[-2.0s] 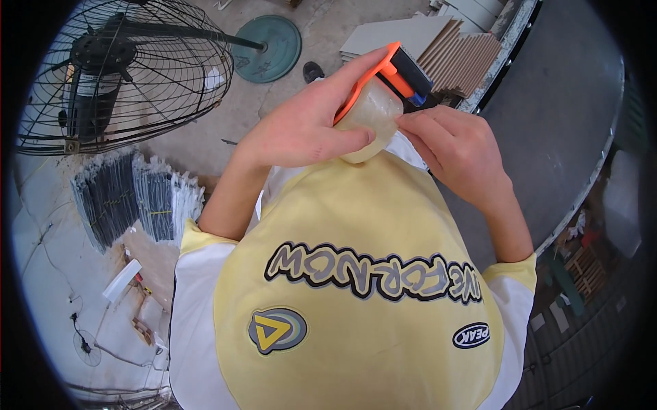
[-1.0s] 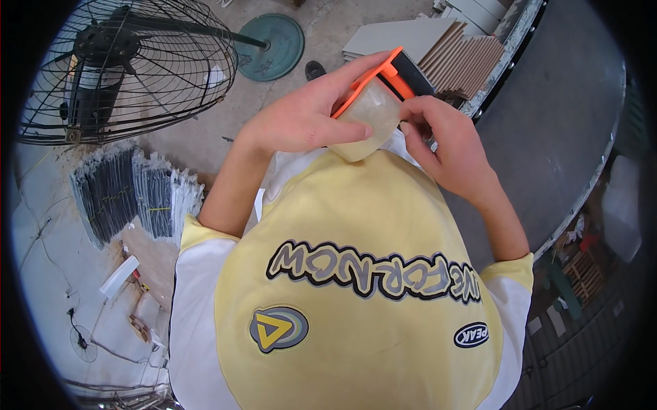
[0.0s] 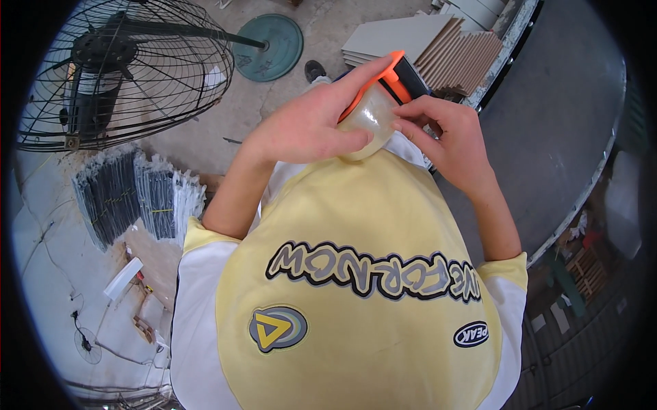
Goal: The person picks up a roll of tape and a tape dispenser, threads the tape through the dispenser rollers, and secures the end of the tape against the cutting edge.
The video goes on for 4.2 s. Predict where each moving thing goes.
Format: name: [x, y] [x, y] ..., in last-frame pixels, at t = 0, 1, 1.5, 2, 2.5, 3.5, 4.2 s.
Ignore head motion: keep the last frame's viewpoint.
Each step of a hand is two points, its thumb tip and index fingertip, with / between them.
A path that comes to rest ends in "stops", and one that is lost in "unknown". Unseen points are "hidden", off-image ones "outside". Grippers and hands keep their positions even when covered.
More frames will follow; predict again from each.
left hand: [361, 136]/[387, 58] [360, 134]/[385, 56] [361, 133]/[386, 57] [360, 131]/[385, 61] [361, 133]/[379, 61] [356, 134]/[374, 62] [357, 135]/[378, 67]
right hand: [400, 127]/[400, 112] [397, 129]/[399, 119] [403, 132]/[396, 119] [392, 129]/[393, 109] [386, 124]/[391, 116] [379, 121]/[384, 113] [381, 116]/[389, 109]

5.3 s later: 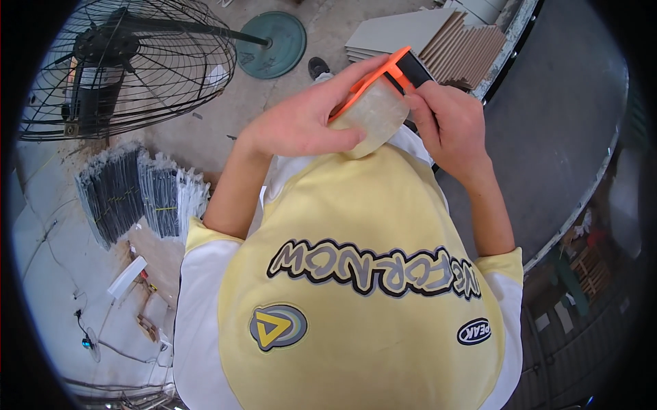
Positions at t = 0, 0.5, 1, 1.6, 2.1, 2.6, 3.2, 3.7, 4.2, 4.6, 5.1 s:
orange tape dispenser with clear tape roll: [379, 104] [377, 102] [377, 102] [373, 106] [376, 107] [373, 104] [370, 107] [370, 108] [378, 108] [373, 117] [386, 127]
left hand: [365, 137]/[389, 63] [372, 139]/[382, 61] [370, 147]/[386, 62] [370, 151]/[380, 61] [367, 141]/[386, 62] [366, 135]/[382, 59] [358, 143]/[388, 61] [354, 145]/[389, 62] [379, 154]/[400, 66] [362, 153]/[395, 80] [351, 161]/[393, 100]
right hand: [405, 100]/[419, 106] [402, 100]/[413, 102] [386, 127]/[392, 91] [371, 120]/[387, 103] [381, 116]/[400, 107] [383, 118]/[399, 117] [374, 118]/[395, 104] [390, 109]/[401, 106] [393, 109]/[408, 102] [395, 103]/[395, 95] [384, 93]/[397, 80]

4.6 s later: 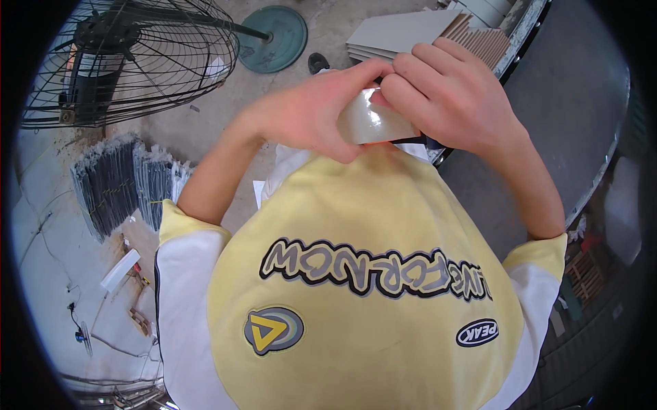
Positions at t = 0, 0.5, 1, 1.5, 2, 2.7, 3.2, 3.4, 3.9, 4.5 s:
orange tape dispenser with clear tape roll: [376, 115] [389, 125] [389, 114] [391, 122] [385, 126] [374, 123] [383, 130] [377, 131] [388, 133] [382, 131]
left hand: [363, 151]/[399, 79] [352, 158]/[397, 98] [367, 158]/[404, 97] [387, 143]/[400, 114] [394, 117]/[390, 106] [381, 160]/[387, 102] [368, 165]/[396, 114] [356, 162]/[390, 105] [373, 167]/[389, 112] [365, 161]/[393, 109]
right hand: [399, 102]/[400, 94] [388, 91]/[402, 79] [396, 80]/[411, 75] [384, 93]/[398, 95] [392, 142]/[407, 101] [399, 142]/[399, 122] [407, 133]/[418, 128] [410, 125]/[424, 124] [427, 112]/[436, 117] [391, 170]/[415, 123]

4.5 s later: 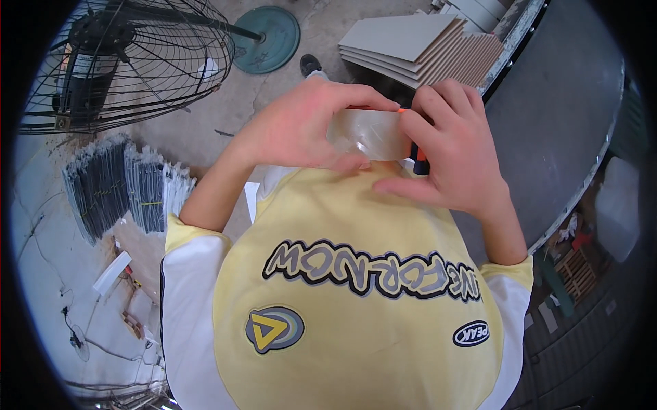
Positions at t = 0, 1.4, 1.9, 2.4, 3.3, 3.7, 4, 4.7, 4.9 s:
orange tape dispenser with clear tape roll: [378, 136] [378, 150] [391, 147] [387, 150] [382, 148] [384, 149] [384, 149] [382, 149] [385, 140]
left hand: [361, 166]/[389, 114] [344, 176]/[381, 126] [384, 173]/[399, 121] [370, 182]/[394, 129] [360, 148]/[366, 139] [360, 148]/[364, 140] [363, 147]/[365, 138] [355, 146]/[358, 138] [362, 143]/[364, 131]
right hand: [386, 175]/[411, 129] [428, 122]/[435, 125] [408, 130]/[416, 125] [439, 114]/[437, 120] [432, 103]/[426, 125] [438, 105]/[429, 127] [436, 106]/[426, 126] [436, 108]/[427, 129] [437, 103]/[426, 122]

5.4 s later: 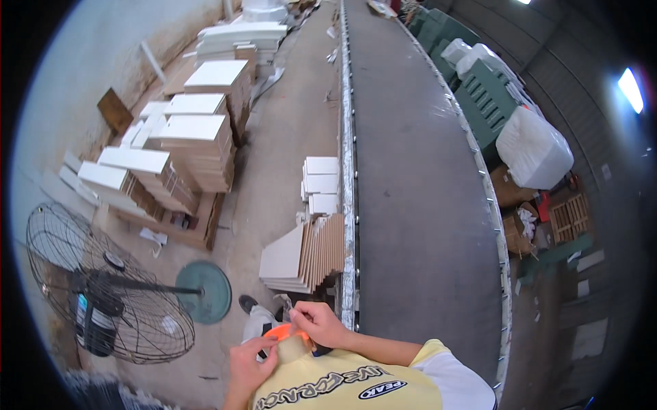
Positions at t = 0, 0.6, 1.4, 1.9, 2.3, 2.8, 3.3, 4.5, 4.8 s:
orange tape dispenser with clear tape roll: [293, 343] [290, 341] [289, 342] [291, 340] [290, 339] [291, 343] [311, 328] outside outside
left hand: [276, 348]/[275, 343] [272, 345]/[270, 338] [270, 345]/[268, 340] [271, 343]/[268, 338] [272, 344]/[270, 339] [274, 348]/[271, 343] [290, 331]/[288, 329] outside outside
right hand: [293, 312]/[297, 322] [287, 309]/[294, 318] [287, 310]/[292, 317] [287, 308]/[293, 316] [291, 309]/[296, 319] [294, 312]/[298, 322] [313, 287]/[320, 300] outside outside

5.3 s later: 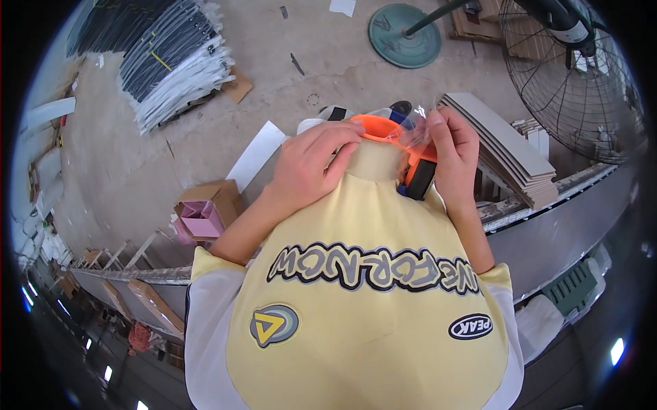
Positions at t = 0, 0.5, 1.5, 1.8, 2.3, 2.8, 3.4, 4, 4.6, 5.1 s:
orange tape dispenser with clear tape roll: [386, 154] [387, 156] [389, 153] [394, 154] [396, 152] [404, 144] [403, 153] [398, 154] [394, 148] [416, 151]
left hand: [352, 144]/[353, 138] [348, 151]/[351, 132] [323, 122]/[325, 121] [358, 111]/[362, 116] [366, 100]/[365, 105] [361, 96]/[362, 99] [348, 113]/[354, 120] [356, 106]/[362, 112] [346, 102]/[351, 104] [275, 76]/[287, 77]
right hand: [431, 115]/[421, 135] [434, 120]/[422, 137] [445, 122]/[434, 140] [455, 126]/[443, 146] [440, 137]/[433, 155] [435, 115]/[434, 132] [441, 130]/[440, 148] [448, 143]/[434, 154] [406, 169]/[407, 137] [435, 184]/[438, 152]

